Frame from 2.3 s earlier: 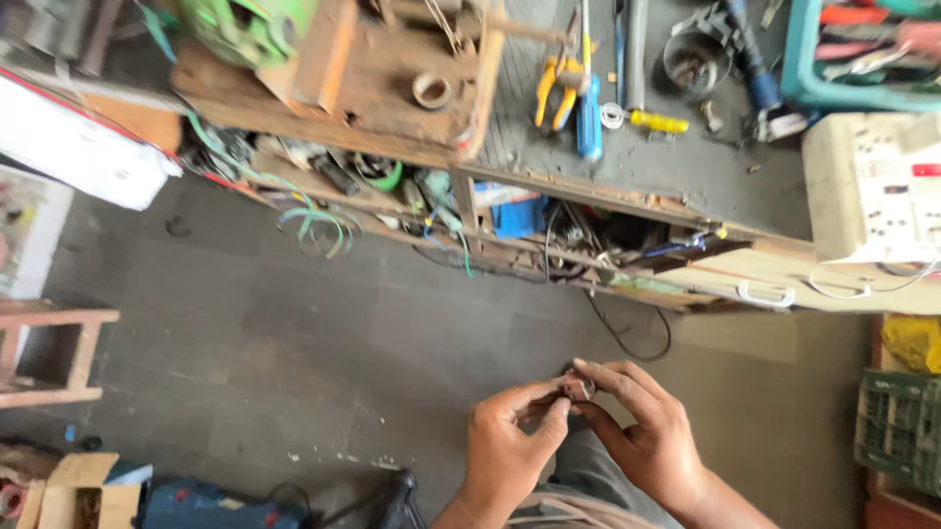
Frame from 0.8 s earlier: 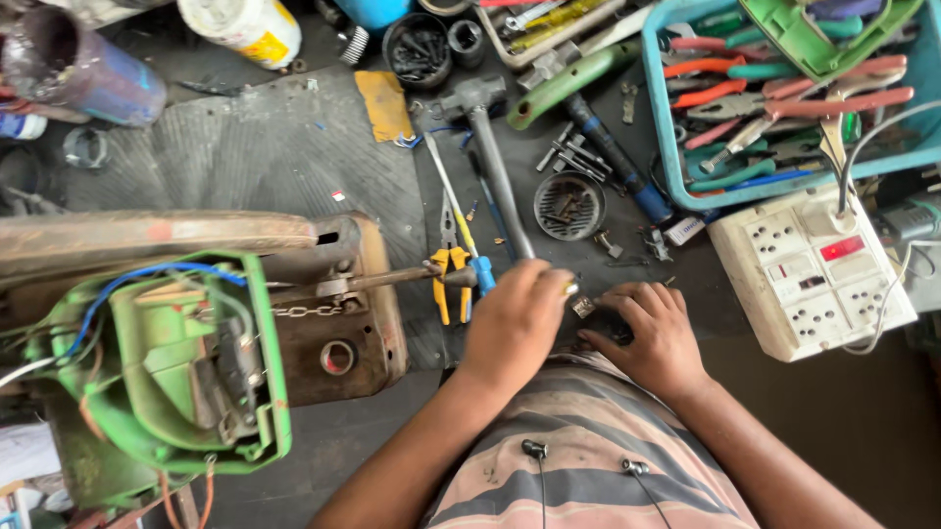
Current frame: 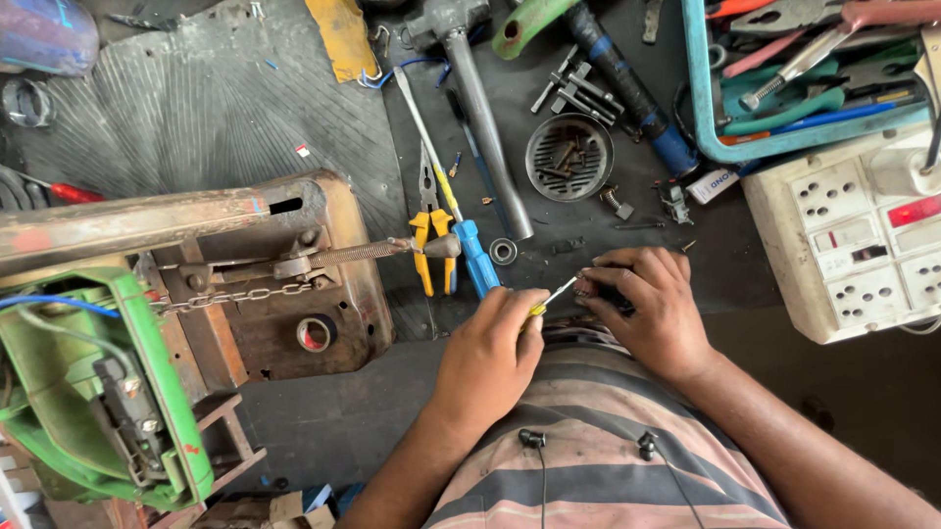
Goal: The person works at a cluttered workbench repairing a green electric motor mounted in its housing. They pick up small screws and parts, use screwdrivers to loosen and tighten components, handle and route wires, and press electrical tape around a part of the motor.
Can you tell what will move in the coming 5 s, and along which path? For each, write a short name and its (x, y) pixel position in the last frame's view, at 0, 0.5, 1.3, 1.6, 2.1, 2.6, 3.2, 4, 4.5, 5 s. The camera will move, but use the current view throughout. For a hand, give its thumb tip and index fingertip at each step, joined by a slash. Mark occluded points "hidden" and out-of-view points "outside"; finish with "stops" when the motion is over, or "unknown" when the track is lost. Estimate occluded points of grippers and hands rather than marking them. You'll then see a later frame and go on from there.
small yellow screwdriver: (543, 306) (563, 295) (560, 292) (556, 292) (545, 294) (559, 286) (548, 289) (560, 284) (563, 280) (563, 276)
left hand: (539, 323)/(538, 296) (555, 319)/(556, 300) (564, 309)/(559, 303) (563, 304)/(553, 300) (563, 302)/(555, 296) (561, 303)/(554, 297) (558, 301)/(552, 293) (564, 321)/(563, 299) (563, 320)/(567, 300) (567, 311)/(566, 295)
right hand: (587, 305)/(591, 275) (593, 303)/(592, 279) (600, 303)/(593, 281) (600, 303)/(592, 280) (605, 306)/(593, 281) (606, 306)/(594, 282) (603, 307)/(592, 278) (594, 304)/(594, 272) (595, 298)/(601, 280) (598, 297)/(603, 273)

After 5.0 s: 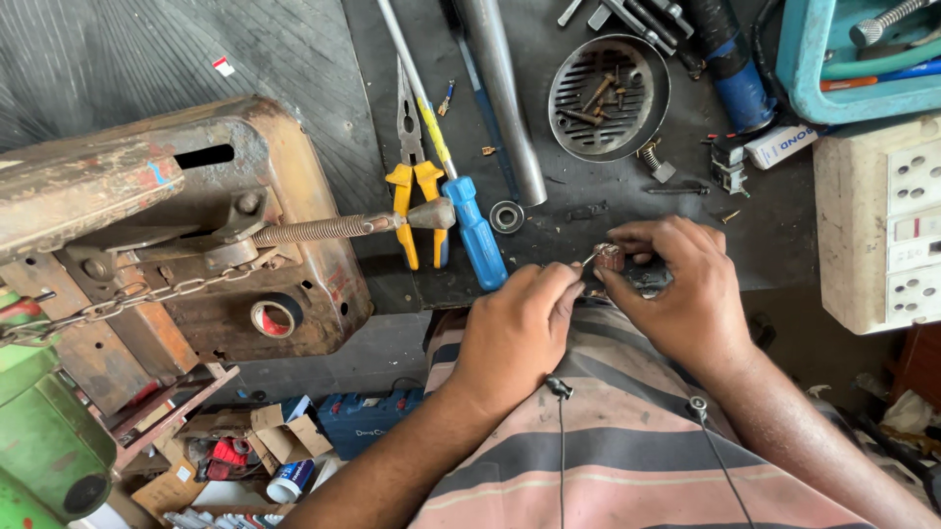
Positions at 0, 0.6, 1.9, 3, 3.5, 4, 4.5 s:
small red and black switch: (610, 257) (650, 235) (595, 181) (597, 179) (605, 192) (606, 192) (582, 275)
small yellow screwdriver: (581, 266) (579, 280) (589, 267) (589, 268) (593, 262) (581, 268) (540, 281)
left hand: (575, 293)/(575, 274) (581, 297)/(581, 277) (575, 304)/(588, 271) (577, 299)/(588, 271) (582, 297)/(589, 270) (575, 300)/(598, 258) (551, 289)/(546, 260)
right hand: (608, 271)/(617, 245) (609, 262)/(617, 255) (626, 247)/(628, 243) (626, 249)/(628, 247) (624, 251)/(627, 245) (623, 247)/(631, 244) (603, 270)/(617, 251)

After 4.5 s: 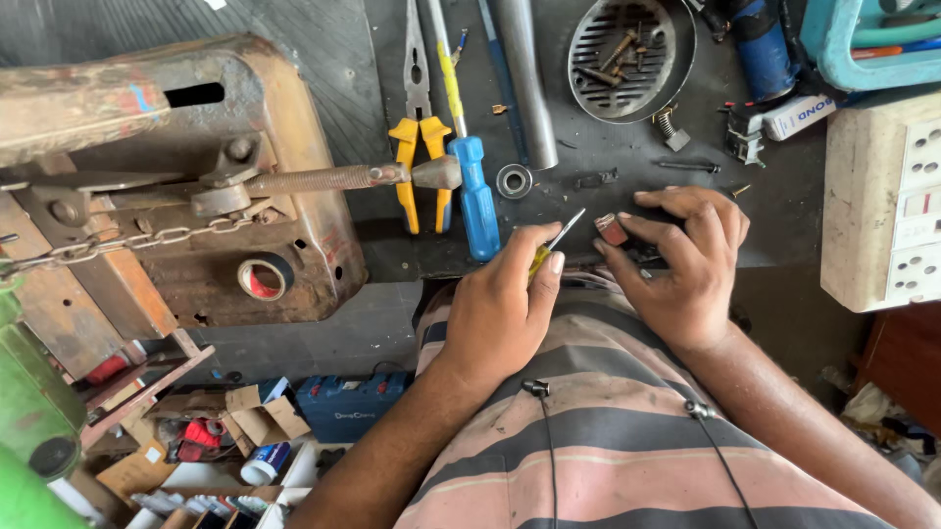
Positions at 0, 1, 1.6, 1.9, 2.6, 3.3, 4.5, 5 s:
small red and black switch: (612, 229) (613, 232) (673, 158) stops
small yellow screwdriver: (547, 250) (553, 264) (555, 251) (572, 226) (598, 180) (585, 187) hidden hidden
left hand: (558, 258)/(554, 229) (561, 280)/(556, 247) (558, 272)/(548, 241) (562, 282)/(566, 251) (591, 252)/(594, 221) (555, 254)/(547, 244) (127, 454)/(149, 427) outside
right hand: (608, 243)/(627, 222) (623, 244)/(633, 217) (678, 235)/(684, 232) (625, 234)/(620, 223) (623, 238)/(627, 219) (577, 258)/(570, 249) (201, 400)/(163, 415) (93, 358)/(49, 360)

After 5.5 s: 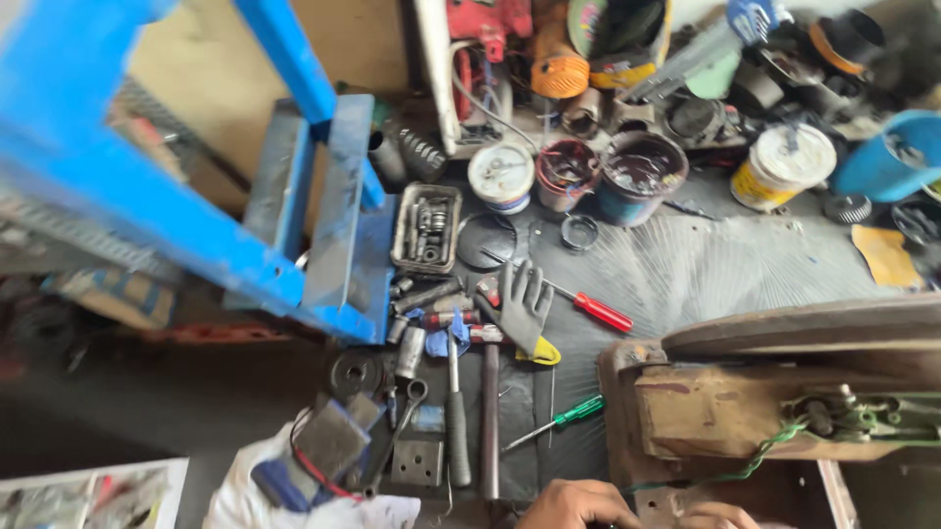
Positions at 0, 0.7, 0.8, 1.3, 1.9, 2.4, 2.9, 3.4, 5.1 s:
left hand: outside/(637, 527) outside outside outside outside outside outside outside unknown
right hand: outside/(668, 523) outside outside outside outside outside outside outside outside

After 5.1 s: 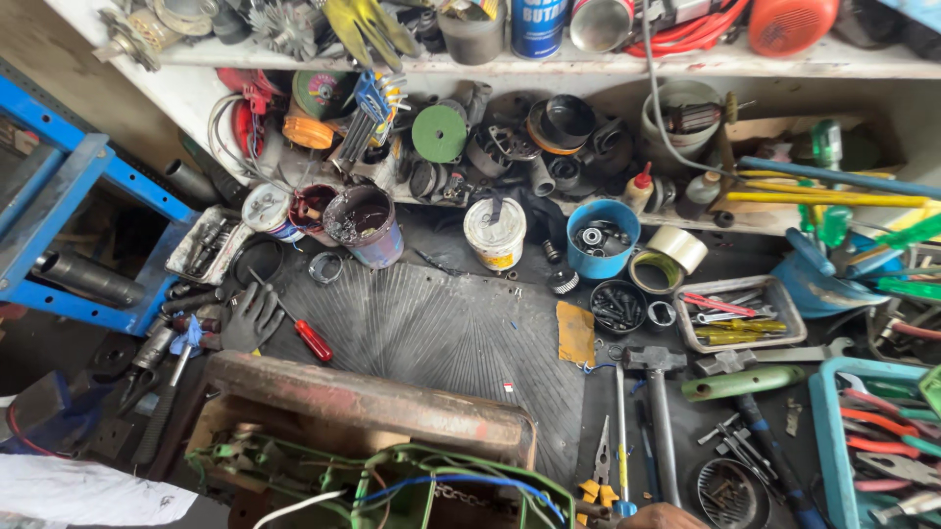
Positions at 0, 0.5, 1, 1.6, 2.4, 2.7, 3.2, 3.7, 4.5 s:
right hand: outside/(618, 520) outside outside outside outside outside outside outside outside

